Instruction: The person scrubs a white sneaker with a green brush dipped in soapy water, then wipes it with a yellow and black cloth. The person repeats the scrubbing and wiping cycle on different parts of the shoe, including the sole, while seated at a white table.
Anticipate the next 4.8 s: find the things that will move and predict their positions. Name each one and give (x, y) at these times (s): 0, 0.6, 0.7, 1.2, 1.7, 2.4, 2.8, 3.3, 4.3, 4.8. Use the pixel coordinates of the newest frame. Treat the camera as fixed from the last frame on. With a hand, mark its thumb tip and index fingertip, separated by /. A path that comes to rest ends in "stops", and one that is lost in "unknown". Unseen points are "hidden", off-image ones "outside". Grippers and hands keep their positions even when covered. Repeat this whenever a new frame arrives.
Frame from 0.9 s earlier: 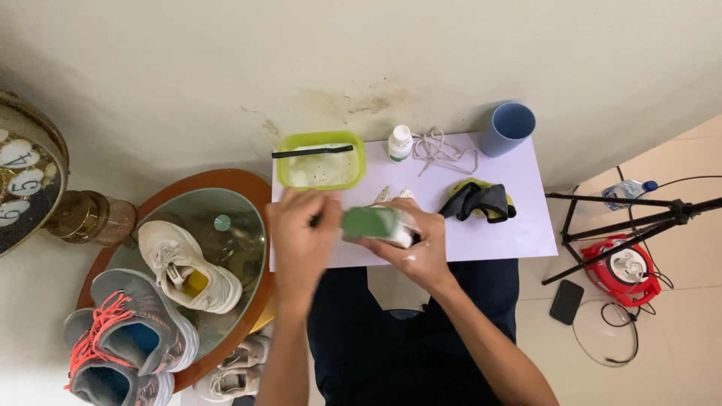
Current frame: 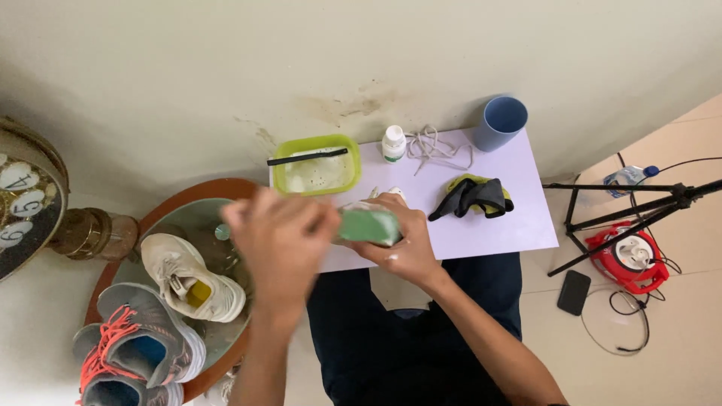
white sneaker: (381, 217) (365, 217) (357, 209) (362, 207) (386, 197) (377, 219) (373, 210) (376, 209) (412, 226) (401, 225)
green brush: (359, 224) (340, 215) (373, 242) (349, 214) (306, 181) (300, 169) (297, 179) stops
yellow and black cloth: (473, 196) (473, 196) (473, 196) (473, 196) (473, 196) (473, 196) (473, 196) (473, 196) (418, 173) (413, 205)
left hand: (333, 202)/(318, 222) (309, 196)/(302, 219) (355, 215)/(342, 240) (315, 191)/(315, 222) (297, 183)/(289, 194) (294, 179)/(280, 173) (386, 243)/(337, 168) (404, 241)/(337, 177) (414, 265)/(390, 185) (416, 264)/(394, 182)
right hand: (348, 243)/(353, 213) (346, 235)/(351, 198) (350, 236)/(358, 198) (352, 227)/(364, 193) (381, 212)/(402, 182) (367, 239)/(380, 203) (367, 226)/(383, 196) (405, 231)/(395, 167) (427, 173)/(412, 150) (418, 219)/(400, 205)

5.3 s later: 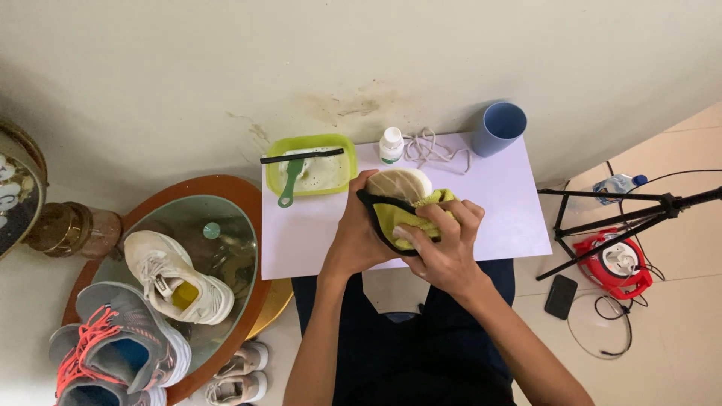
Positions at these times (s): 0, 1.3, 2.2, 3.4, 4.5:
white sneaker: (398, 192) (384, 188) (357, 203) (349, 208) (378, 231)
yellow and black cloth: (406, 220) (398, 222) (401, 234) (435, 205) (454, 205)
left hand: (422, 248)/(376, 164) (409, 235)/(359, 164) (395, 242)/(315, 173) (379, 230)/(300, 181) (395, 242)/(345, 208)
right hand: (391, 244)/(402, 228) (395, 232)/(398, 235) (405, 249)/(385, 223) (439, 210)/(435, 191) (369, 249)/(370, 211)

